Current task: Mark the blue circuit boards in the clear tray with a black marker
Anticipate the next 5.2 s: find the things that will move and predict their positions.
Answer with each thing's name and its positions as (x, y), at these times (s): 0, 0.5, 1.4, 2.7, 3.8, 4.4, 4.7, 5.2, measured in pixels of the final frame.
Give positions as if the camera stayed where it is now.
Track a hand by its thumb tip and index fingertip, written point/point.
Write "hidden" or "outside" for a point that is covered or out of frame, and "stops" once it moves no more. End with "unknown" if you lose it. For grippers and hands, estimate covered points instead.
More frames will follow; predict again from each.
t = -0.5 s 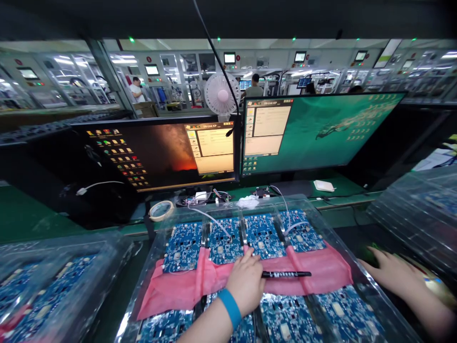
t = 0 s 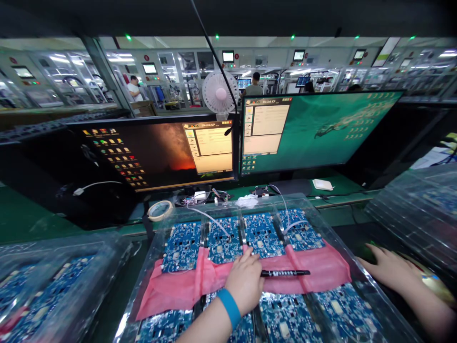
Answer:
black marker: (285, 274) (285, 274) (285, 274) (305, 282) (307, 284) (239, 250) (247, 249) (338, 241)
black marker cap: (265, 274) (265, 274) (265, 275) (273, 277) (253, 285) (253, 290) (252, 291) (251, 283)

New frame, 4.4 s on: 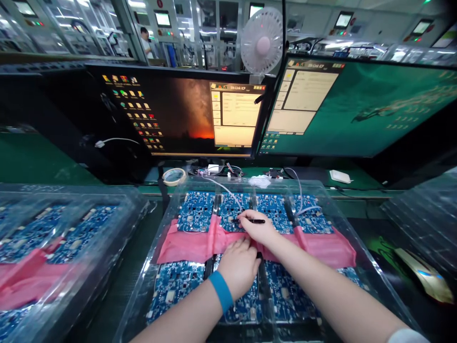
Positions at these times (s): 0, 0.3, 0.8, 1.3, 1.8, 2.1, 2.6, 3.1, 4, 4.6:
black marker: (250, 221) (259, 221) (352, 227) (340, 225) (317, 247) (306, 250) (298, 268) (298, 270) (291, 267) (291, 268)
black marker cap: (259, 255) (259, 256) (258, 249) (257, 249) (260, 242) (262, 248) (272, 274) (265, 270) (262, 266) (262, 266)
left hand: (259, 260)/(259, 251) (258, 259)/(258, 252) (259, 254)/(257, 244) (259, 253)/(258, 243) (261, 246)/(263, 240) (264, 252)/(264, 250) (274, 280)/(276, 282) (271, 276)/(273, 277) (265, 272)/(267, 271) (263, 272)/(266, 272)
right hand: (242, 218)/(237, 220) (252, 217)/(247, 222) (343, 220)/(338, 225) (329, 218)/(329, 225) (313, 232)/(305, 241) (301, 235)/(294, 245) (288, 253)/(267, 253) (271, 267)/(258, 260) (267, 267)/(255, 261) (267, 267)/(254, 257)

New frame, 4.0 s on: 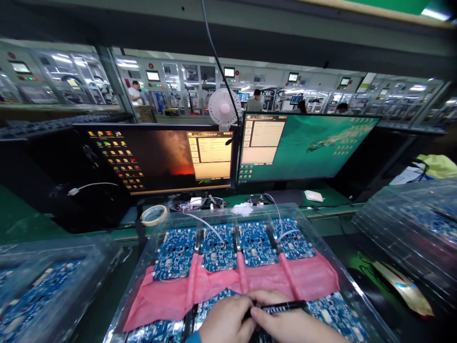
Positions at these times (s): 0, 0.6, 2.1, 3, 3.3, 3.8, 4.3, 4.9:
black marker: (278, 308) (279, 308) (298, 234) (299, 230) (299, 231) (300, 233) (321, 247) (336, 278)
white ribbon cable: (205, 223) (205, 223) (204, 221) (207, 217) (208, 218) (210, 217) (208, 243) (212, 260)
white ribbon cable: (281, 227) (281, 227) (279, 228) (282, 228) (281, 227) (281, 227) (281, 239) (284, 247)
left hand: (253, 320)/(256, 318) (250, 320)/(255, 320) (224, 243)/(222, 248) (226, 244)/(223, 248) (228, 243)/(224, 247) (228, 242)/(224, 245) (237, 289)/(232, 304) (235, 325)/outside
right hand: (253, 312)/(240, 307) (252, 313)/(239, 302) (300, 241)/(300, 236) (301, 237)/(302, 238) (300, 237)/(302, 238) (304, 239)/(306, 239) (320, 254)/(325, 258) (333, 284)/(339, 289)

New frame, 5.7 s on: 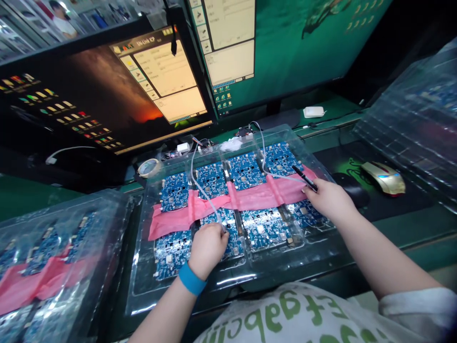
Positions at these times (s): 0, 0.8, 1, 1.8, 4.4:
black marker: (310, 184) (324, 186) (321, 187) (324, 187) (321, 194)
white ribbon cable: (266, 171) (277, 170) (276, 171) (278, 172) (280, 170)
left hand: (226, 233)/(224, 240) (231, 233)/(225, 230) stops
right hand: (305, 188)/(308, 190) (320, 195)/(325, 196) (319, 197)/(321, 197) (321, 197)/(326, 199) (320, 200)/(323, 203)

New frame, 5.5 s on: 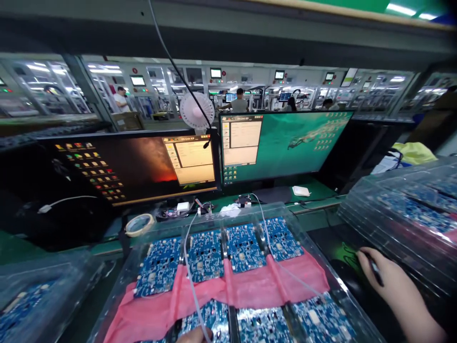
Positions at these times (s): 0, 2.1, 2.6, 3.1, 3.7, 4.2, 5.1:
black marker: hidden (347, 268) (332, 323) outside outside outside outside

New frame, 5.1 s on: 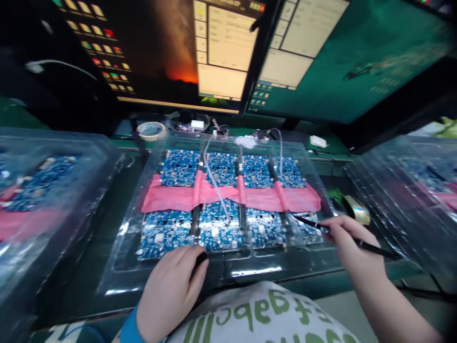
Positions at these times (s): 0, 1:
black marker cap: (201, 258) (239, 247)
left hand: (206, 265)/(207, 253) (243, 255)/(242, 244)
right hand: (328, 226)/(321, 225) (340, 230)/(331, 232)

